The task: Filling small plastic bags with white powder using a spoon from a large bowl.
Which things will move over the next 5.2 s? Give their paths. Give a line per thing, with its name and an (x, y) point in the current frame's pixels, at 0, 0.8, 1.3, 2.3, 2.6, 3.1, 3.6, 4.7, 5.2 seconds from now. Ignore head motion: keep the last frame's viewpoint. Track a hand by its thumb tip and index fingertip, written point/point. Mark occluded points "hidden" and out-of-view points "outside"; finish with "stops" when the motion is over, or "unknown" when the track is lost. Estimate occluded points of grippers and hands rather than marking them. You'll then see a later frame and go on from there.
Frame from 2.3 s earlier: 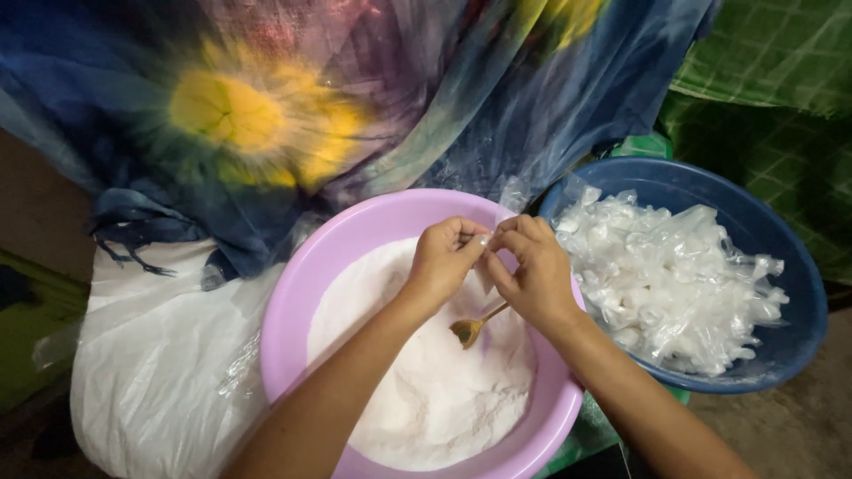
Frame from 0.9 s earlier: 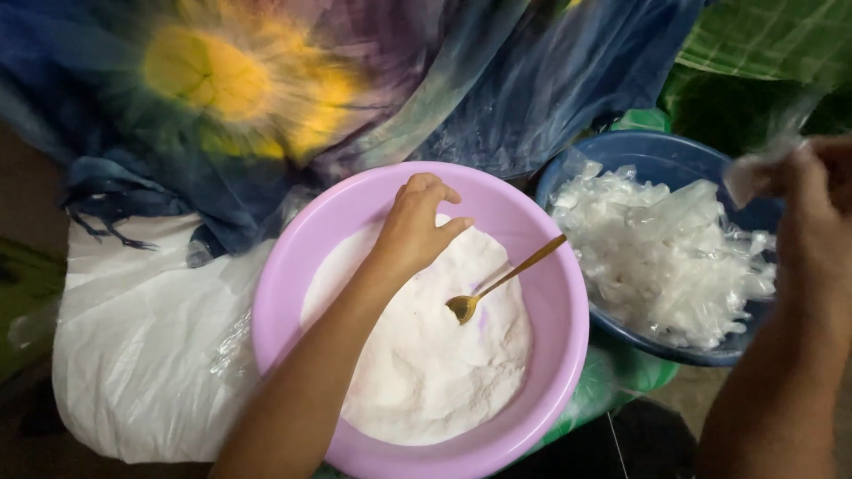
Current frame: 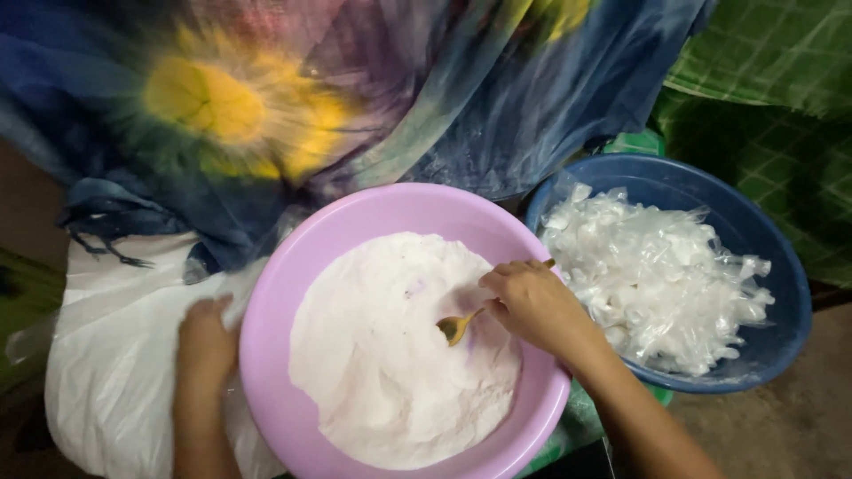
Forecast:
narrow clear plastic bag: hidden hidden hidden hidden (470, 155) (467, 178) (456, 210) (433, 183) (425, 169)
bunch of empty clear plastic bags: hidden (238, 290) (240, 290) (390, 205) (438, 173) (393, 221) (247, 239) (243, 261) (243, 261)
left hand: (246, 313)/(229, 294) (212, 301)/(210, 302) (226, 278)/(215, 303) (384, 203)/(387, 199) (414, 164)/(412, 180) (407, 208)/(409, 200) (215, 259)/(199, 261) (373, 199)/(369, 207) (363, 169)/(354, 155)
right hand: (499, 302)/(501, 303) (493, 306)/(494, 307) (496, 307)/(492, 302) (500, 318)/(489, 306) (492, 268)/(477, 244) (502, 150)/(489, 154) (501, 157)/(489, 155) (495, 159)/(497, 162) (511, 172)/(542, 129)

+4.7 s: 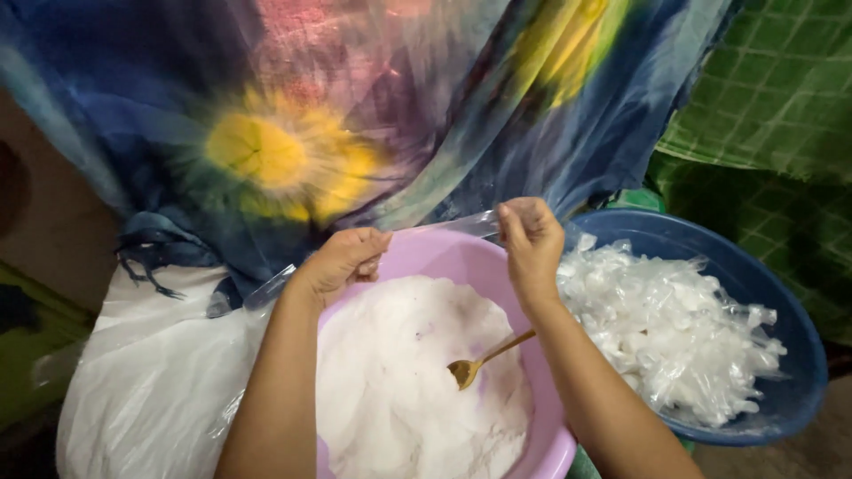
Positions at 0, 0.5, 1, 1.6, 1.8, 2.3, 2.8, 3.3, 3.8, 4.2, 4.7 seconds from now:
gold metal spoon: (499, 351) (499, 351) (499, 351) (499, 351) (499, 351) (499, 351) (499, 351) (499, 351) (499, 351) (503, 358) (487, 310)
narrow clear plastic bag: (446, 226) (439, 215) (445, 241) (453, 251) (455, 255) (457, 264) (453, 258) (466, 244) (445, 251) (469, 263) (458, 266)
left hand: (390, 240)/(386, 247) (383, 213)/(375, 201) (445, 250)/(429, 234) (448, 247)/(436, 217) (451, 252)/(438, 224) (457, 232)/(460, 231) (415, 222)/(409, 225) (480, 273)/(473, 258) (419, 221)/(447, 249) (447, 249)/(459, 251) (440, 260)/(443, 254)
right hand: (502, 206)/(504, 209) (517, 217)/(544, 180) (448, 243)/(448, 230) (479, 228)/(480, 229) (460, 238)/(466, 250) (464, 238)/(463, 247) (467, 242)/(466, 247) (480, 234)/(478, 244) (492, 273)/(495, 254) (524, 351)/(526, 352) (521, 300)/(515, 305)

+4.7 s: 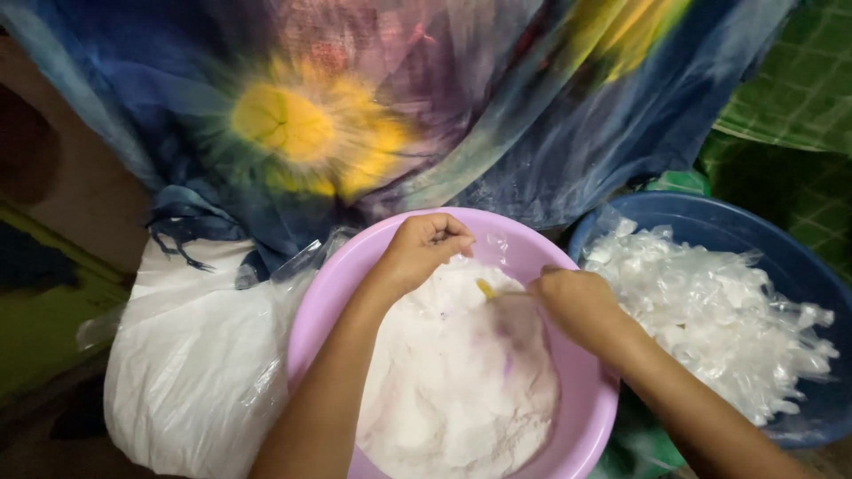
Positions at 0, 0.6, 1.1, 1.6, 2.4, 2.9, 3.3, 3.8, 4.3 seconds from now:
gold metal spoon: (516, 293) (600, 244) (569, 219) (547, 209) (520, 202) (531, 178) (512, 194) (521, 186) (508, 226)
narrow clear plastic bag: (490, 247) (488, 249) (487, 246) (500, 241) (491, 248) (497, 248) (509, 256) (505, 246) (421, 218)
left hand: (471, 241)/(475, 234) (475, 241)/(474, 245) (478, 235)/(478, 235) (486, 236)/(495, 227) (482, 235)/(489, 226) (491, 230)/(480, 230) (503, 239)/(493, 235) (500, 239)/(496, 230) (399, 181)/(401, 179)
right hand: (552, 283)/(545, 288) (668, 254)/(646, 240) (617, 212)/(596, 210) (602, 209)/(597, 206) (511, 251)/(515, 254) (516, 244)/(520, 238) (511, 248)/(506, 255) (516, 240)/(519, 240) (559, 239)/(550, 262)

